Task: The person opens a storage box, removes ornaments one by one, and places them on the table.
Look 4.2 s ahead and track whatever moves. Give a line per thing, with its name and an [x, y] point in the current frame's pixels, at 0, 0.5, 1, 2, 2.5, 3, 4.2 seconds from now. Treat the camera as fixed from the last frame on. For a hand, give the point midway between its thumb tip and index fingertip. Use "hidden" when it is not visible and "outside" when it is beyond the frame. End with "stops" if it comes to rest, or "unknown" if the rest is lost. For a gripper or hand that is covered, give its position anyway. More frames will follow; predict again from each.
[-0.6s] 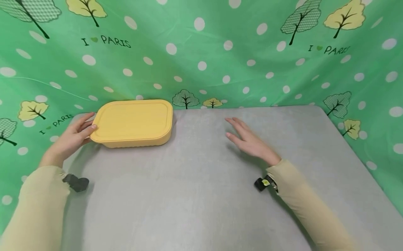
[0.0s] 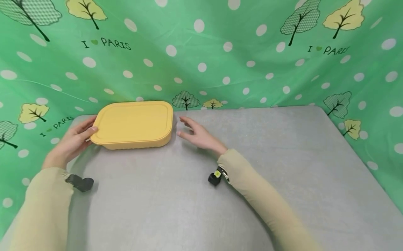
yellow plastic lid: [132, 122] [133, 123] [133, 120] [123, 143] [114, 168] [109, 183] [120, 187]
left hand: [91, 122] [92, 122] [90, 120] [74, 147] [64, 165] [58, 179] [73, 163]
right hand: [176, 124] [166, 123] [168, 122] [162, 140] [156, 158] [151, 173] [165, 169]

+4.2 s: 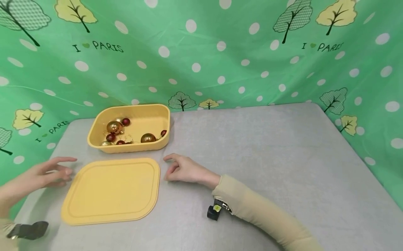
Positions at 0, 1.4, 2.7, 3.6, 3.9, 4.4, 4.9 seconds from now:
yellow plastic storage box: [130, 128] [137, 127] [195, 125] [193, 125] [191, 123] [189, 122] [188, 121]
large gold ball ornament: [114, 128] [116, 127] [171, 124] stops
small red ball ornament: [164, 133] [168, 131] [221, 131] stops
left hand: [69, 167] [88, 128] [151, 125] [156, 122] stops
right hand: [161, 171] [169, 128] [226, 127] [216, 120] [205, 122] [188, 127] [170, 123]

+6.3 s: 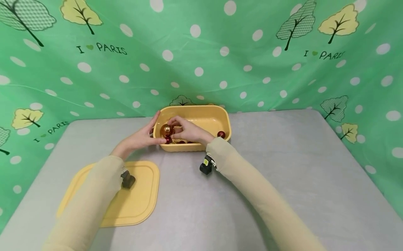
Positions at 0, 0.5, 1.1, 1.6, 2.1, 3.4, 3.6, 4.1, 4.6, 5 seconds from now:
large gold ball ornament: [167, 131] [166, 133] [180, 123] [199, 122] [224, 126] [246, 141] stops
right hand: [166, 131] [163, 133] [178, 122] [199, 122] [224, 125] [246, 140] [246, 138] [247, 130] [233, 127] [215, 126]

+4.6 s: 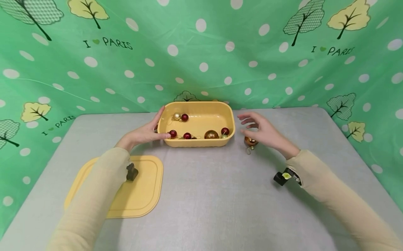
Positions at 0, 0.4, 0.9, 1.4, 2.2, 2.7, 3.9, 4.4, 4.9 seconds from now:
small red ball ornament: [187, 136] [187, 136] [187, 136] [187, 136] [187, 135] [186, 133] [211, 125] [233, 126] [257, 134]
right hand: [238, 123] [219, 122] [196, 127] [181, 131] [180, 137] [179, 133] [207, 124] [229, 126] [256, 129]

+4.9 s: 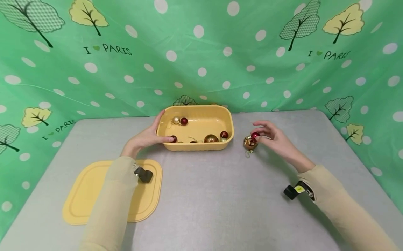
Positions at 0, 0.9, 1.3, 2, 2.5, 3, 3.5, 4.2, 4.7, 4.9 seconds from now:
small red ball ornament: [255, 137] [263, 143] [260, 144] stops
right hand: [254, 132] [260, 142] [259, 142] [260, 141] [261, 132] [245, 131] [230, 131] [211, 128] [204, 130] [203, 132]

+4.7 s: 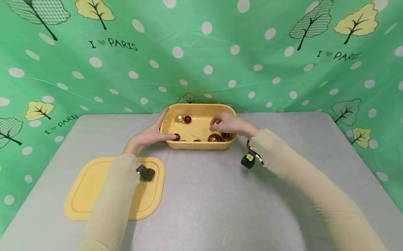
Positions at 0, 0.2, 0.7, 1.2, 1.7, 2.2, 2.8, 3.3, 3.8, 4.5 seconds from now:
small red ball ornament: [225, 135] [221, 134] [210, 126] [212, 121] [219, 122] [235, 126] [253, 132] [264, 134] [274, 139] [274, 146]
right hand: [208, 129] [208, 131] [205, 128] [209, 119] [217, 121] [233, 125] [252, 131] [263, 133] [274, 139] [273, 145]

